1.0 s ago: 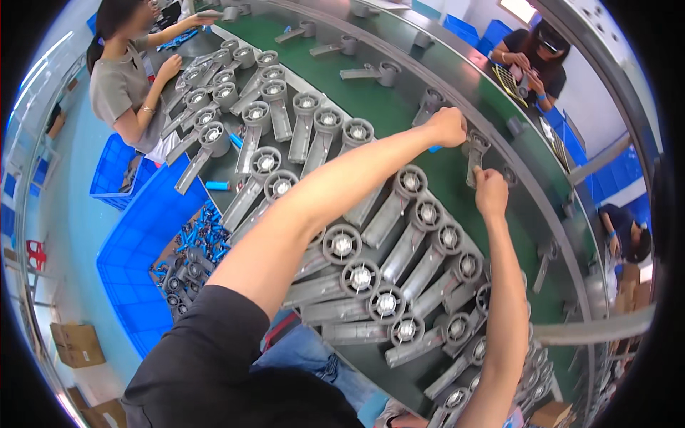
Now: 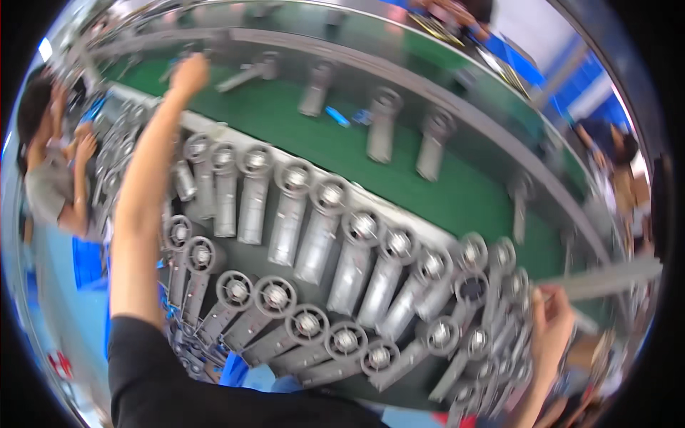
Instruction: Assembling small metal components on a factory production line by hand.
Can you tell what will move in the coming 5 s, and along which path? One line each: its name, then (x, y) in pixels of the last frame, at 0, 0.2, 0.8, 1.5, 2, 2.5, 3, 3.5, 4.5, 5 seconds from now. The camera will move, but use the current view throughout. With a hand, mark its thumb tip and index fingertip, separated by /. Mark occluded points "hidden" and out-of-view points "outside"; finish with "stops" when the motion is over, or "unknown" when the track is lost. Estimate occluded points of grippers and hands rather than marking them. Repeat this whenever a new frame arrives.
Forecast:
gray fan housing: (184, 58) (205, 47) (417, 379) (427, 398) (421, 381) (419, 387) (422, 394) (422, 399) (416, 416) outside
blue battery with wired board: hidden hidden hidden hidden (343, 373) (343, 373) (343, 373) hidden hidden (388, 346)
small metal clip: hidden hidden (550, 365) (399, 402) (395, 388) (391, 374) (401, 377) (400, 377) (398, 385) hidden
left hand: (201, 68)/(197, 64) (176, 76)/(182, 59) (374, 402)/(393, 394) (395, 411)/(411, 398) (395, 386)/(406, 382) (394, 385)/(404, 368) (391, 382)/(405, 371) (388, 382)/(406, 372) (384, 387)/(403, 375) (415, 289)/(432, 273)
right hand: (538, 292)/(541, 295) (560, 360)/(559, 364) (546, 367)/(550, 364) (402, 409)/(414, 396) (411, 389)/(420, 382) (406, 374)/(413, 372) (404, 376)/(411, 375) (404, 376)/(411, 374) (399, 390)/(409, 389) (445, 338)/(443, 337)

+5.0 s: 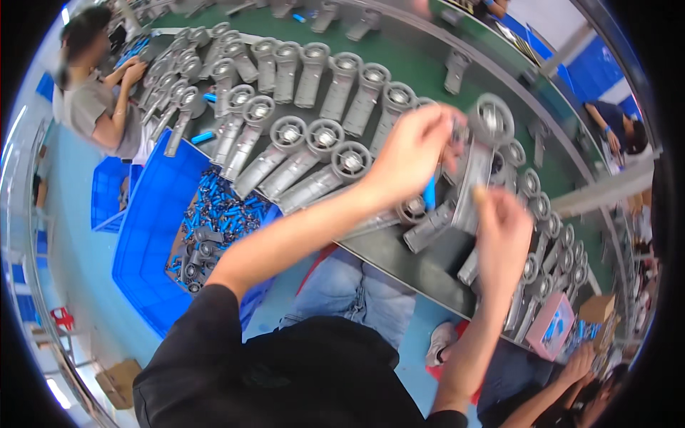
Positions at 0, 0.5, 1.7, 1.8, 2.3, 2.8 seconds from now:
gray fan housing: (482, 150) (415, 40) (519, 108) stops
gray fan housing: hidden hidden (427, 183) (436, 225) (439, 251) (446, 256)
blue battery with wired board: (430, 190) (381, 38) stops
blue battery with wired board: hidden hidden hidden (560, 327) (559, 322) (531, 306)
left hand: (451, 124)/(463, 124) (346, 2)/(340, 3) (350, 223)/(357, 217) (373, 264)/(377, 258) (401, 287)/(402, 278) (400, 277)/(402, 268)
right hand: (480, 188)/(477, 198) (423, 65)/(430, 80) (565, 336)/(562, 340) (561, 332)/(561, 333) (564, 317)/(563, 323) (570, 326)/(576, 326)

